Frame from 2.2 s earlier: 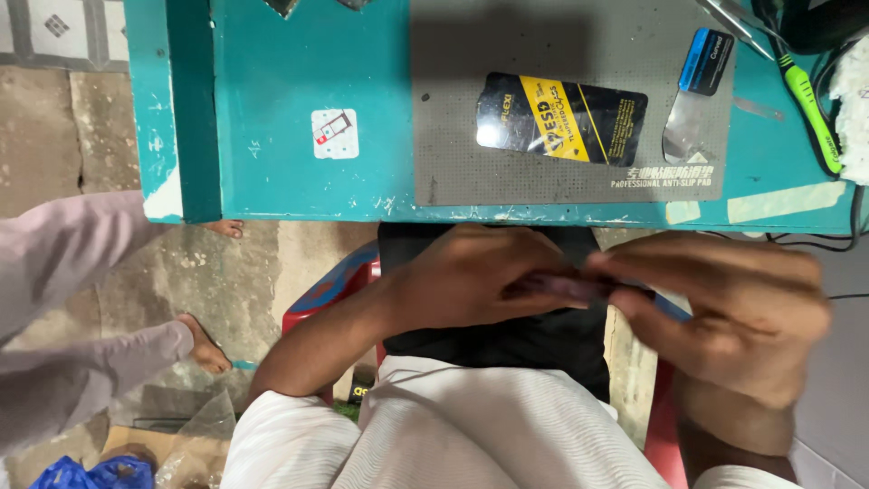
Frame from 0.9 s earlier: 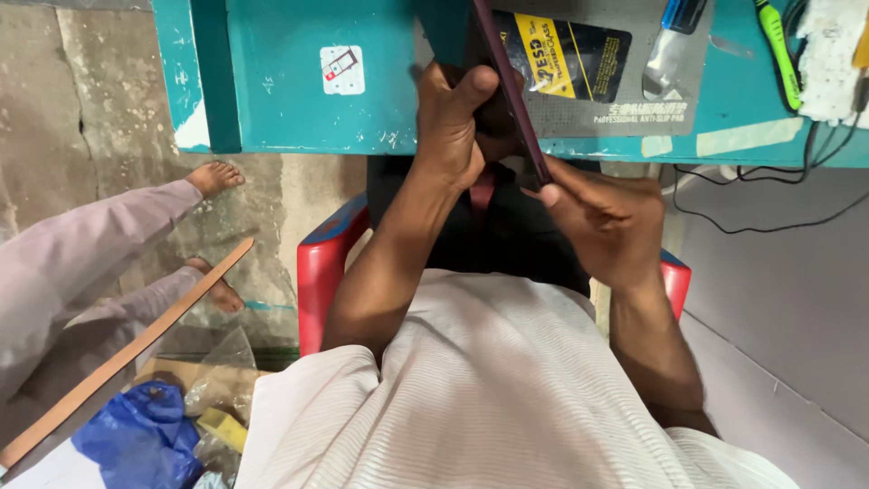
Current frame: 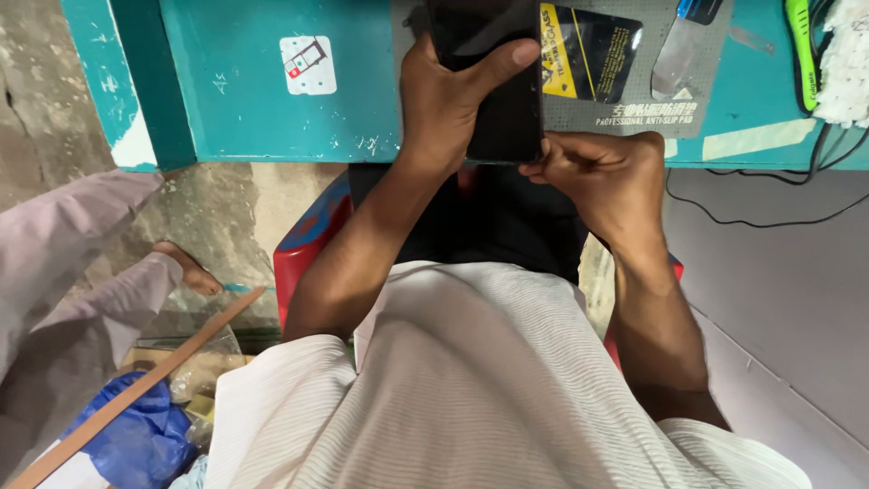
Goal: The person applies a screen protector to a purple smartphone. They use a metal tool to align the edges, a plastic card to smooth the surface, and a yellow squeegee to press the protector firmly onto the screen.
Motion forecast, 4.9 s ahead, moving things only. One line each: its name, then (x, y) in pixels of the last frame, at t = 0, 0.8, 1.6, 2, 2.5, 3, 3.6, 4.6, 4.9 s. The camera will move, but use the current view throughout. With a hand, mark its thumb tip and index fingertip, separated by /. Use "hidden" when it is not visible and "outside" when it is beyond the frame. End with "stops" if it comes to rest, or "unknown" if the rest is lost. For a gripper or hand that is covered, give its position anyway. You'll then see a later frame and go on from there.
purple smartphone: (492, 61) (496, 62) (496, 71) (496, 69) (488, 74) (495, 80) (482, 75) (486, 74) (490, 82)
left hand: (528, 53)/(515, 28) (532, 51)/(526, 30) (535, 51)/(533, 42) (527, 42)/(522, 23) (499, 30)/(502, 30) (504, 42)/(511, 48) (496, 50)/(512, 46) (500, 53)/(496, 68) (504, 55)/(499, 67)
right hand: (548, 143)/(539, 137) (542, 158)/(538, 138) (536, 146)/(536, 132) (542, 137)/(541, 129) (538, 153)/(539, 133) (542, 145)/(545, 129) (536, 127)/(542, 117) (547, 124)/(548, 109) (548, 137)/(550, 111)

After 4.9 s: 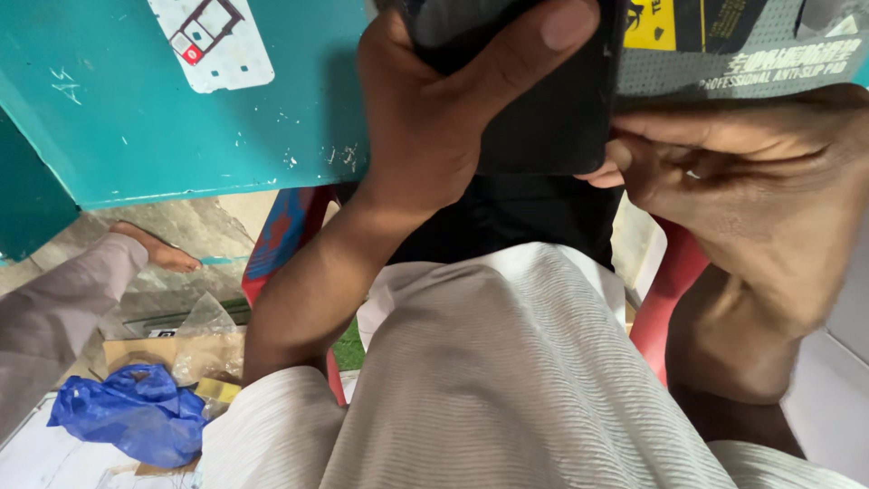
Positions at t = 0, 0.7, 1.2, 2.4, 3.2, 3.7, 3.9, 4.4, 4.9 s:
purple smartphone: (527, 54) (521, 46) (520, 41) (515, 71) (423, 107) (493, 45) (517, 46) (545, 77) (556, 84)
left hand: (562, 27)/(547, 35) (558, 37)/(547, 27) (555, 47)/(549, 43) (453, 113)/(503, 105) (314, 68)/(482, 79) (366, 43)/outside (296, 142)/outside (394, 256)/outside (502, 275)/outside
right hand: (621, 146)/(631, 101) (638, 108)/(639, 99) (633, 153)/(643, 126) (587, 217)/(609, 190) (455, 283)/(479, 243) (466, 241)/(500, 230) (468, 233)/(498, 227) (470, 231)/(512, 227) (491, 232)/(544, 224)

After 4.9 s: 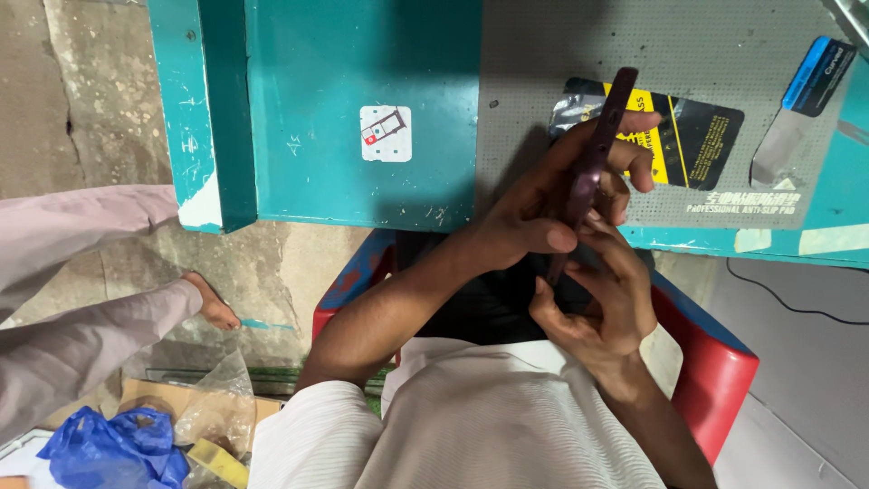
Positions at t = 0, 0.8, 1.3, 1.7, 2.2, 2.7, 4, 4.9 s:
purple smartphone: (592, 170) (604, 212) (621, 286) (622, 305) (620, 318) (583, 285) (544, 195) (531, 142)
left hand: (564, 245)/(634, 128) (617, 263)/(609, 183) (618, 318)/(609, 260) (617, 337)/(608, 283) (623, 351)/(622, 293) (610, 304)/(612, 255) (564, 184)/(550, 144) (549, 152)/(530, 112)
right hand: (537, 271)/(578, 262) (603, 279)/(634, 261) (719, 335)/(749, 313) (724, 332)/(767, 321) (731, 334)/(778, 315) (670, 315)/(696, 292) (605, 296)/(613, 292) (818, 197)/(819, 191)

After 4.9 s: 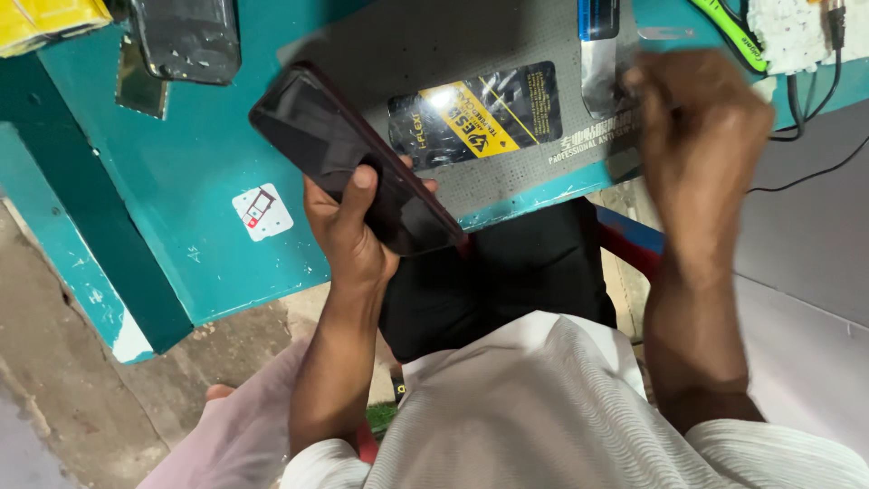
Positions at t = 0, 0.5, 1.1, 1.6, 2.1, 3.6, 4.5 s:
purple smartphone: (360, 160) (363, 161) (360, 148) (353, 143) (356, 146) (353, 151) (354, 159)
small metal blade: hidden hidden hidden (466, 183) (466, 187) (463, 164) (468, 166)
left hand: (369, 164)/(355, 136) (354, 164)/(352, 130) (362, 146)/(335, 116) (402, 156)/(375, 131) (412, 157)/(375, 133) (395, 155)/(380, 148) (397, 166)/(368, 152)

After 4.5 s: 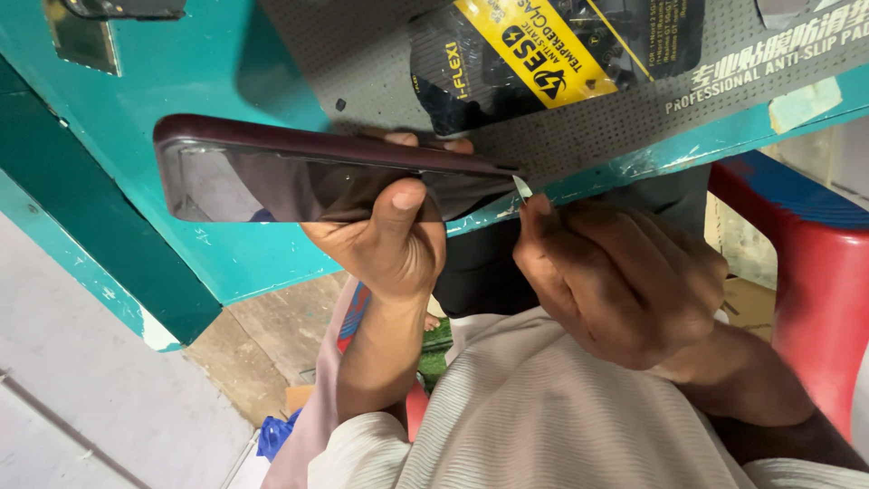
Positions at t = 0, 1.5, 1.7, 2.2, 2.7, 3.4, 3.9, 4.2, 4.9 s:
purple smartphone: (346, 174) (353, 174) (356, 162) (353, 153) (362, 161) (354, 175) (344, 180) (349, 189) (353, 202)
small metal blade: (523, 187) (527, 193) (525, 185) (523, 172) (533, 184) (522, 167) (514, 167) (523, 196) (521, 168)
left hand: (412, 181)/(368, 151) (427, 186)/(381, 146) (428, 175)/(368, 137) (411, 157)/(382, 143) (413, 171)/(385, 152) (401, 170)/(375, 156) (394, 174)/(376, 159) (396, 200)/(358, 161) (406, 204)/(386, 171)
right hand: (535, 205)/(555, 226) (535, 208)/(561, 220) (531, 206)/(546, 212) (523, 194)/(537, 202) (541, 220)/(566, 220) (520, 193)/(540, 193) (511, 204)/(529, 188) (537, 236)/(552, 212) (524, 201)/(539, 167)

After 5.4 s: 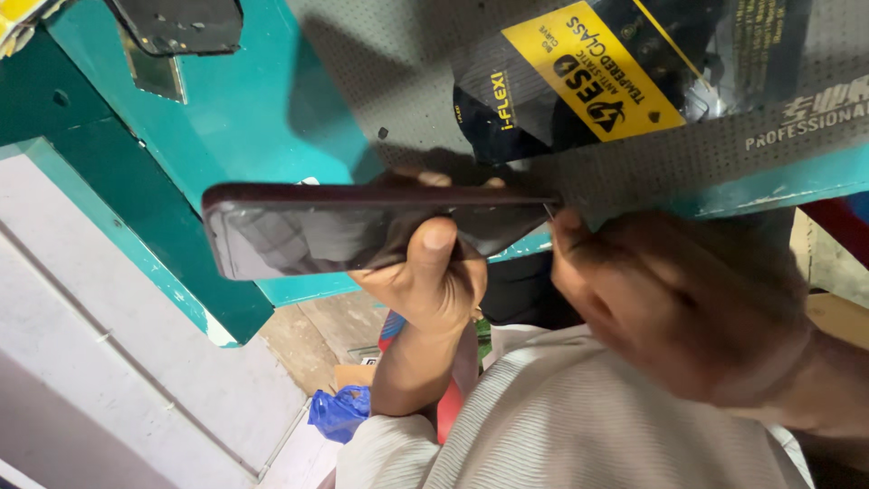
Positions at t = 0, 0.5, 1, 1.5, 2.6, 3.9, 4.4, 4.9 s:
purple smartphone: (383, 228) (390, 189) (381, 205) (386, 214) (355, 222) (327, 201) (357, 199) (370, 196)
small metal blade: (550, 212) (556, 220) (541, 209) (549, 223) (525, 231) (704, 399) (631, 217) (563, 235)
left hand: (435, 224)/(411, 187) (449, 202)/(413, 178) (436, 201)/(420, 188) (441, 218)/(411, 195) (383, 225)/(371, 187) (380, 211)/(370, 189) (407, 209)/(384, 182) (419, 209)/(401, 187)
right hand: (556, 258)/(574, 239) (563, 244)/(587, 240) (543, 225)/(557, 248) (555, 253)/(567, 252) (569, 284)/(548, 233) (700, 387)/(782, 388) (671, 232)/(663, 226) (596, 223)/(602, 210)

